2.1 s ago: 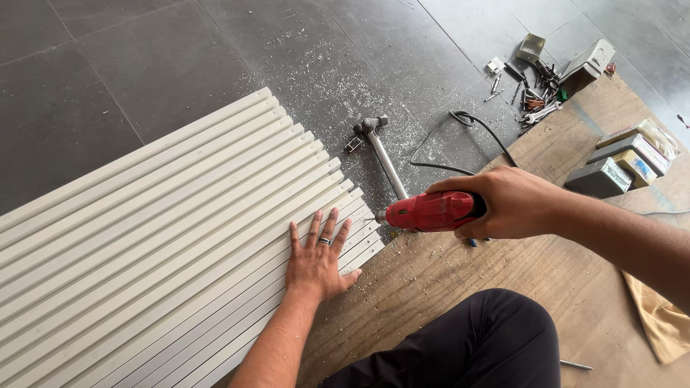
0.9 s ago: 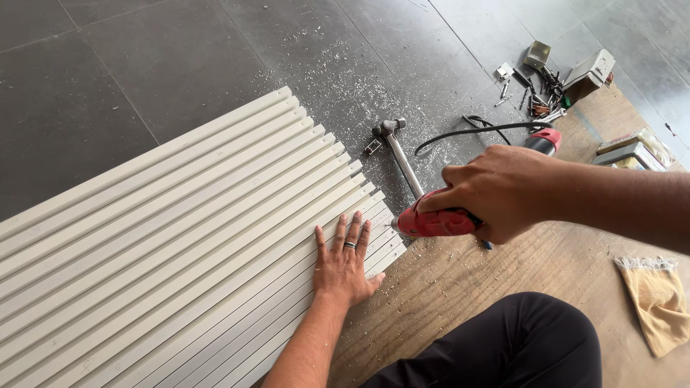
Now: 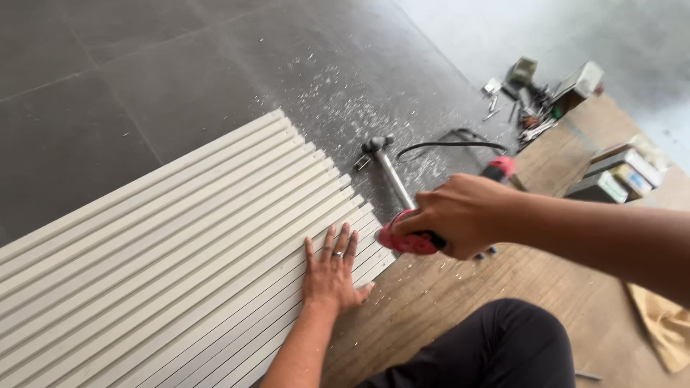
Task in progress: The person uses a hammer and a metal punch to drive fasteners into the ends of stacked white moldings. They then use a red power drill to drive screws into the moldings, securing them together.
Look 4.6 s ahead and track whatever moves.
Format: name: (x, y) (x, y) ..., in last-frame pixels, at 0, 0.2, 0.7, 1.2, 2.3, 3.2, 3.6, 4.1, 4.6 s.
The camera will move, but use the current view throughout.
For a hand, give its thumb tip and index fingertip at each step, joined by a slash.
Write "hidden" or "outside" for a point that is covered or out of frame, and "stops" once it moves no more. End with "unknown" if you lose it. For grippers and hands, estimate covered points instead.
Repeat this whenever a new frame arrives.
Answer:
red power drill: (418, 232) (428, 221) (435, 213) (431, 212) (435, 206) (420, 214) (414, 210) (404, 227) (424, 208)
right hand: (442, 239)/(393, 231) (458, 239)/(405, 212) (458, 239)/(418, 198) (453, 236)/(414, 195) (453, 226)/(429, 184) (449, 245)/(391, 208) (445, 220)/(386, 207) (432, 232)/(388, 227) (449, 233)/(406, 190)

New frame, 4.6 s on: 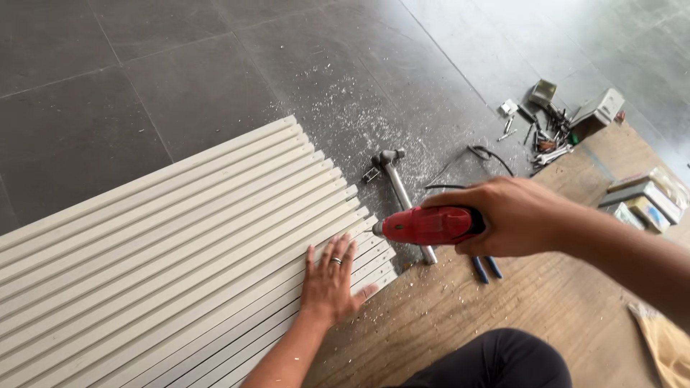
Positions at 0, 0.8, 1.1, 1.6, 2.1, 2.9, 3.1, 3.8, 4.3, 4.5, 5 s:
red power drill: (433, 225) (430, 220) (428, 217) (427, 214) (417, 223) (409, 218) (408, 220) (424, 208) (423, 204) (421, 208) (401, 203)
left hand: (372, 279)/(349, 234) (355, 244)/(340, 228) (355, 244)/(341, 228) (356, 243)/(342, 227) (358, 244)/(344, 226) (356, 241)/(343, 225) (358, 242)/(344, 225) (350, 237)/(344, 225) stops
right hand: (456, 251)/(417, 206) (449, 245)/(420, 200) (447, 243)/(419, 199) (441, 240)/(422, 197) (444, 235)/(398, 215) (434, 227)/(383, 213) (437, 225)/(385, 215) (444, 231)/(408, 192) (441, 228)/(412, 188) (444, 227)/(407, 192) (432, 211)/(385, 197)

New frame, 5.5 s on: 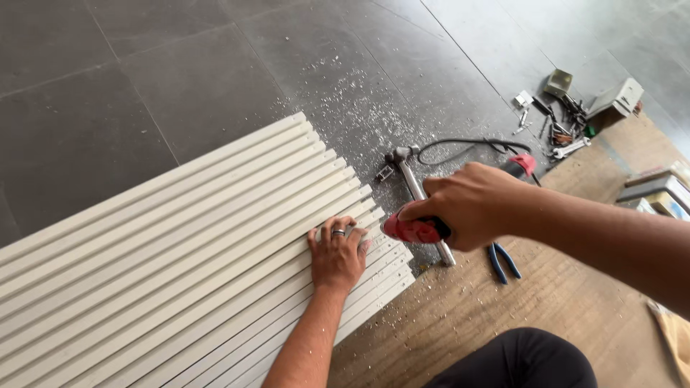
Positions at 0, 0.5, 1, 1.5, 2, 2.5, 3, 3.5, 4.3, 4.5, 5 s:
red power drill: (418, 226) (440, 203) (437, 198) (413, 202) (419, 203) (410, 214) (433, 184) (429, 188) (406, 193) stops
left hand: (367, 243)/(360, 232) (366, 227)/(356, 221) (370, 226)/(359, 220) (368, 226)/(357, 219) (369, 227)/(358, 220) (369, 229)/(358, 222) (363, 220)/(352, 208) (362, 222)/(352, 213) stops
right hand: (457, 232)/(401, 218) (465, 229)/(429, 185) (459, 220)/(421, 180) (446, 200)/(393, 191) (448, 207)/(403, 195) (435, 215)/(402, 206) (455, 209)/(417, 165) (452, 213)/(415, 172) (431, 196)/(395, 180) (426, 196)/(391, 179) (434, 196)/(397, 179)

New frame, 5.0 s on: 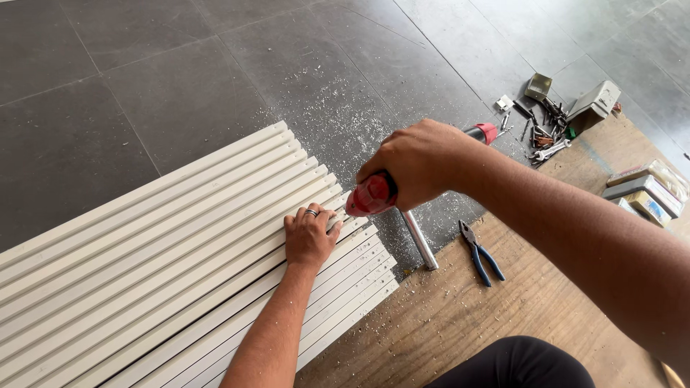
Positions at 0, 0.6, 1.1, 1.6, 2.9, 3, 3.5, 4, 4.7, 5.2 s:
red power drill: (374, 193) (376, 204) (392, 176) (393, 170) (373, 178) (372, 177) (365, 181) (382, 171) (376, 164) (354, 160)
long white molding strip: (158, 183) (158, 183) (144, 181) (125, 160) (138, 164) stops
left hand: (339, 225)/(331, 217) (338, 226)/(329, 220) (316, 190)/(294, 174) (313, 191)/(294, 173) (335, 215)/(326, 204) (335, 214)/(326, 204) (335, 214)/(327, 204) (332, 208)/(320, 194) stops
right hand: (398, 196)/(362, 181) (385, 218)/(359, 197) (413, 199)/(378, 158) (414, 194)/(383, 154) (398, 178)/(355, 167) (396, 179)/(354, 168) (389, 183)/(355, 172) (405, 190)/(367, 160) (396, 186)/(364, 149) (372, 172)/(338, 151)

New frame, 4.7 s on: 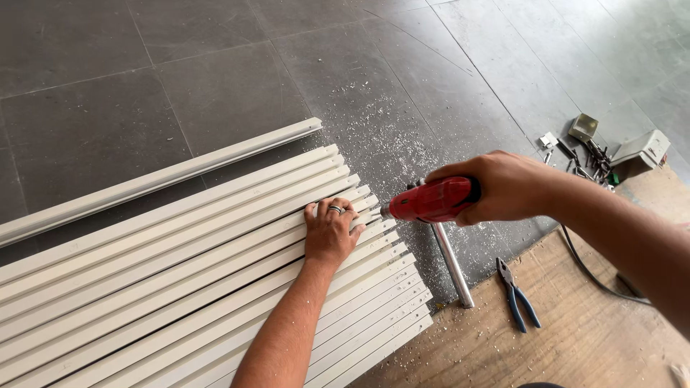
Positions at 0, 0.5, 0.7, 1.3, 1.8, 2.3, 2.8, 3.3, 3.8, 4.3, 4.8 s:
red power drill: (434, 199) (414, 193) (413, 195) (414, 197) (410, 198) (411, 198) (439, 183) (431, 183) (420, 179) (397, 174) (403, 179)
left hand: (361, 228)/(353, 216) (364, 228)/(356, 215) (364, 228)/(356, 217) (364, 231)/(357, 219) (362, 230)/(355, 218) (361, 229)/(354, 217) (363, 227)/(355, 214) (356, 217)/(349, 206) stops
right hand: (455, 225)/(422, 182) (432, 208)/(398, 181) (426, 209)/(400, 182) (426, 216)/(406, 184) (428, 212)/(402, 184) (432, 214)/(402, 190) (458, 210)/(424, 170) (452, 209)/(422, 163) (440, 205)/(413, 163) (413, 189)/(397, 163) (420, 198)/(406, 174)

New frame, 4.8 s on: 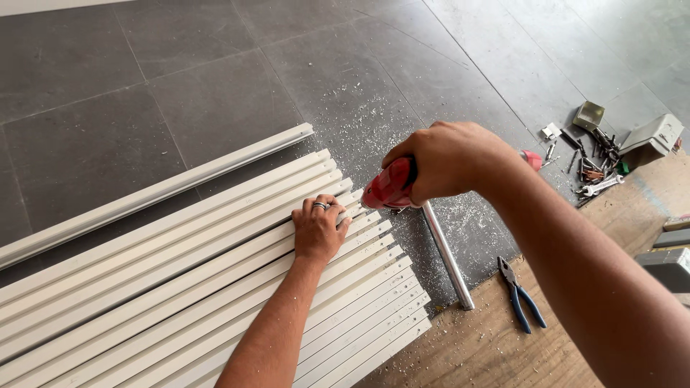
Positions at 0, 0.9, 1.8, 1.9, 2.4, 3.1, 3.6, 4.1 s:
red power drill: (392, 183) (392, 187) (395, 199) (395, 196) (414, 176) (393, 172) (381, 170) (377, 183)
left hand: (349, 221)/(342, 213) (352, 222)/(345, 213) (349, 222)/(343, 213) (349, 221)/(342, 212) (346, 209)/(338, 201) stops
right hand: (410, 202)/(396, 178) (417, 200)/(390, 172) (405, 222)/(387, 194) (411, 214)/(387, 187) (431, 202)/(401, 158) (414, 195)/(389, 157) (406, 185)/(381, 159) (387, 208)/(376, 177)

